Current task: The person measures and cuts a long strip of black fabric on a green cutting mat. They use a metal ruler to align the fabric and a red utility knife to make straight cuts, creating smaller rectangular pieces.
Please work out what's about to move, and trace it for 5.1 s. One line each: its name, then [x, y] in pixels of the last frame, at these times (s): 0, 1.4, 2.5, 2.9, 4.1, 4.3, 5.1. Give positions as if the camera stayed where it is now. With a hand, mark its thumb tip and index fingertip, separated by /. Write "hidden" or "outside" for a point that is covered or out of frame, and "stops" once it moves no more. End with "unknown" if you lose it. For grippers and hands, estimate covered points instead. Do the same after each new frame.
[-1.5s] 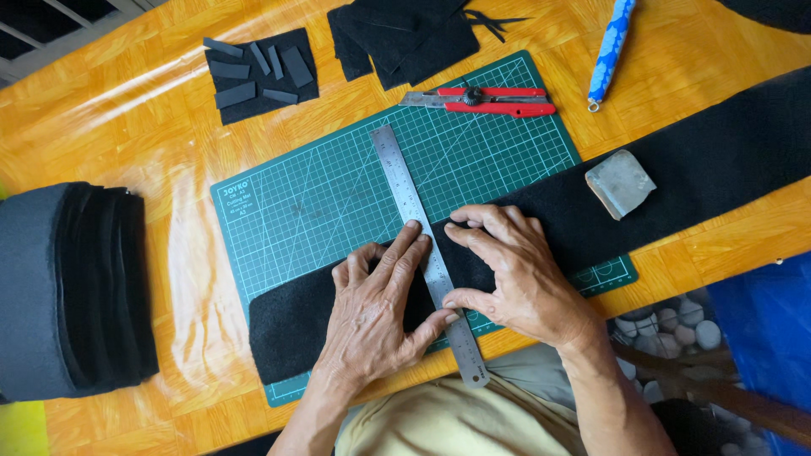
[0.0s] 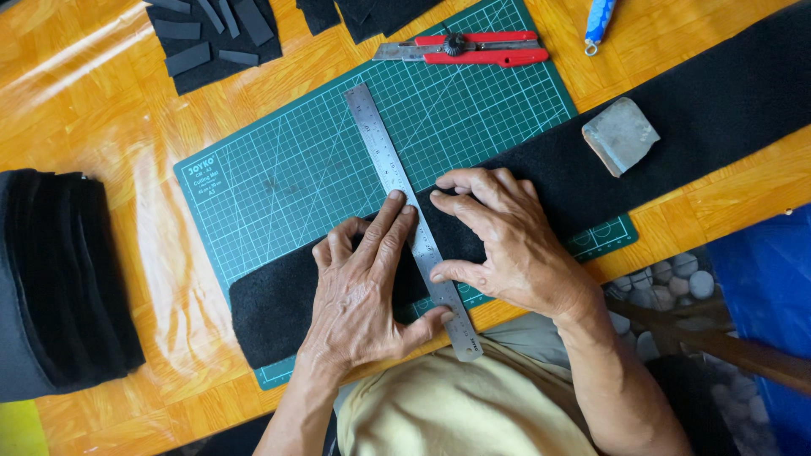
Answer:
left hand: [452, 319]/[411, 210] [456, 348]/[410, 211] [455, 350]/[408, 211] [456, 351]/[408, 212] [460, 321]/[416, 208] stops
right hand: [435, 282]/[431, 203] [434, 281]/[430, 203] [432, 282]/[431, 204] [434, 282]/[431, 204] [471, 430]/[312, 305] unknown

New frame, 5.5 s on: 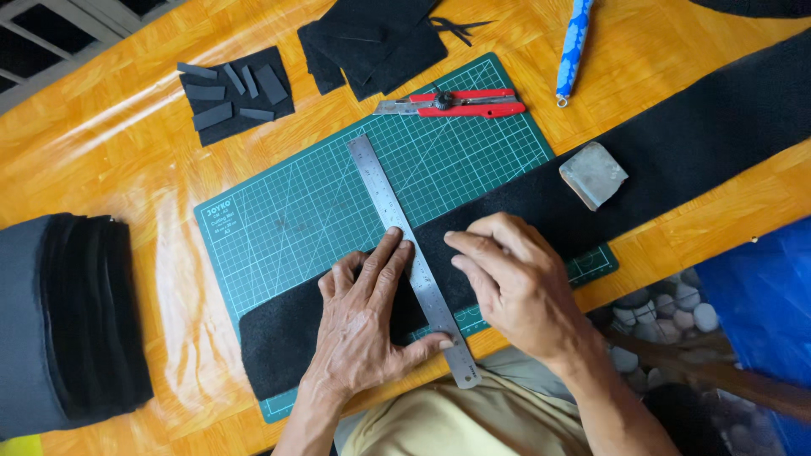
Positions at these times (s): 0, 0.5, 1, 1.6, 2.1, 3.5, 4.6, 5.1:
right hand: [454, 255]/[446, 235] [430, 262]/[418, 247] [431, 261]/[418, 247] [429, 274]/[412, 235] [420, 271]/[415, 246] [410, 286]/[397, 239] [426, 292]/[411, 266] [430, 298]/[409, 255]

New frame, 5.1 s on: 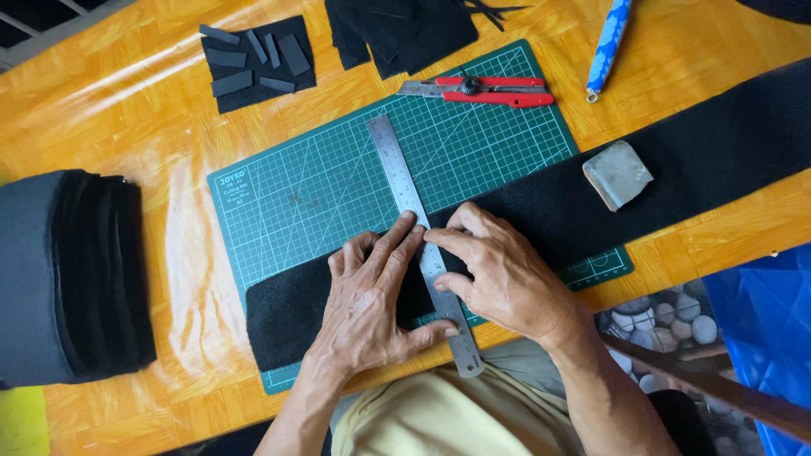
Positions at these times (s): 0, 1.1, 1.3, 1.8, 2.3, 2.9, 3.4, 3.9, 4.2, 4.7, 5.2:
right hand: [441, 285]/[423, 240] [438, 288]/[417, 222] [435, 272]/[417, 216] [448, 242]/[437, 228] [446, 242]/[439, 227] [447, 243]/[439, 227] [443, 245]/[439, 227] [440, 289]/[441, 230] stops

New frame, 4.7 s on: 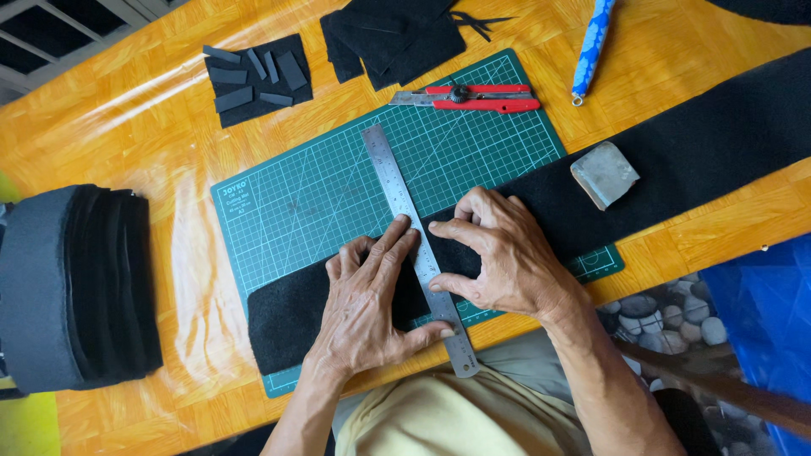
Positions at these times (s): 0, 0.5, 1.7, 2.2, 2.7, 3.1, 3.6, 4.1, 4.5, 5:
metal ruler: [419, 251] [419, 250] [419, 250] [416, 246] [420, 248] [433, 236] [424, 230] [426, 228] [420, 232] [414, 232]
left hand: [453, 335]/[413, 231] [453, 336]/[413, 230] [451, 334]/[414, 229] [413, 335]/[366, 254] [293, 328]/[280, 293] [241, 329]/[220, 312] [227, 338]/[230, 306] [227, 351]/[223, 309] [228, 346]/[223, 307] [220, 359]/[221, 312]
right hand: [434, 288]/[433, 231] [435, 288]/[432, 231] [433, 286]/[417, 237] [440, 284]/[415, 239] [443, 281]/[420, 237] [463, 280]/[440, 229] [450, 278]/[431, 224] [451, 276]/[434, 223] [447, 286]/[425, 228] [440, 286]/[411, 233]

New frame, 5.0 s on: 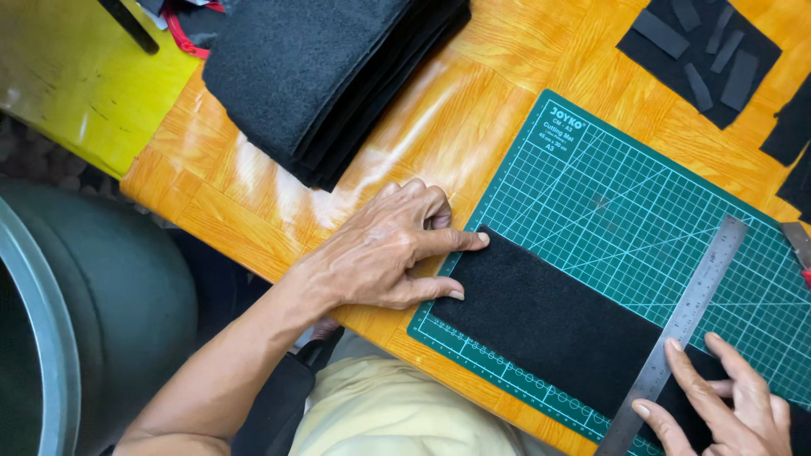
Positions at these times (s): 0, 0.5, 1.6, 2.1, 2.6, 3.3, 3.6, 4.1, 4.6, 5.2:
metal ruler: [672, 343] [672, 343] [670, 344] [668, 342] [676, 354] [681, 371] [688, 381] [671, 368] [657, 355] [661, 351]
left hand: [461, 296]/[487, 242] [460, 284]/[487, 239] [458, 283]/[483, 240] [460, 287]/[482, 238] [474, 291]/[501, 236] [465, 300]/[502, 243] [457, 297]/[496, 243] [479, 309]/[508, 251] [470, 309]/[499, 250] [463, 306]/[492, 245]
right hand: [637, 402]/[669, 342] [630, 410]/[668, 344] [628, 406]/[669, 341] [627, 405]/[668, 342] [632, 409]/[671, 352] [647, 411]/[688, 353] [649, 418]/[698, 362] [641, 411]/[678, 355] [625, 405]/[664, 347] [632, 408]/[666, 346]

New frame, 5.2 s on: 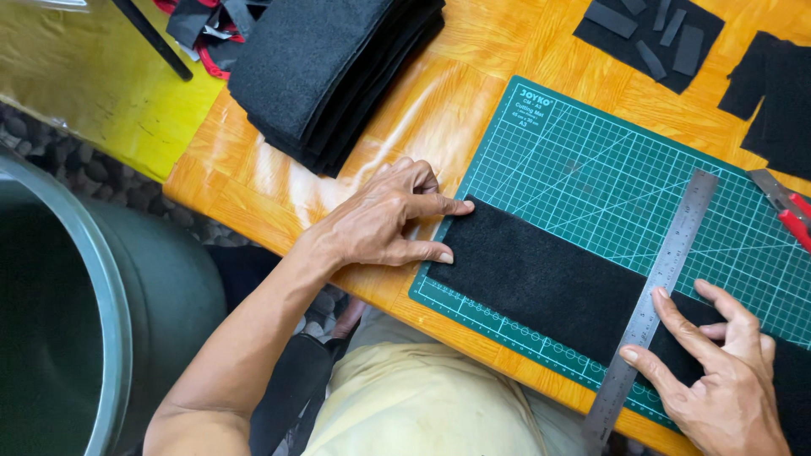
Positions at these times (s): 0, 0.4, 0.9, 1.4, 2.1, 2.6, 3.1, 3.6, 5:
metal ruler: [650, 307] [661, 313] [667, 316] [669, 315] [690, 332] [694, 336] [692, 336] [696, 337] [699, 345]
left hand: [448, 260]/[471, 207] [462, 259]/[487, 210] [455, 262]/[483, 211] [463, 267]/[491, 210] [687, 358]/[710, 338] [692, 365]/[715, 346] [685, 367]/[709, 344] [685, 368]/[710, 343] [689, 396]/[702, 344]
right hand: [630, 365]/[654, 301] [634, 364]/[665, 305] [635, 358]/[669, 302] [634, 359]/[670, 303] [637, 360]/[680, 305] [637, 361]/[704, 302] [637, 360]/[703, 305] [649, 363]/[719, 312] [676, 356]/[714, 329]

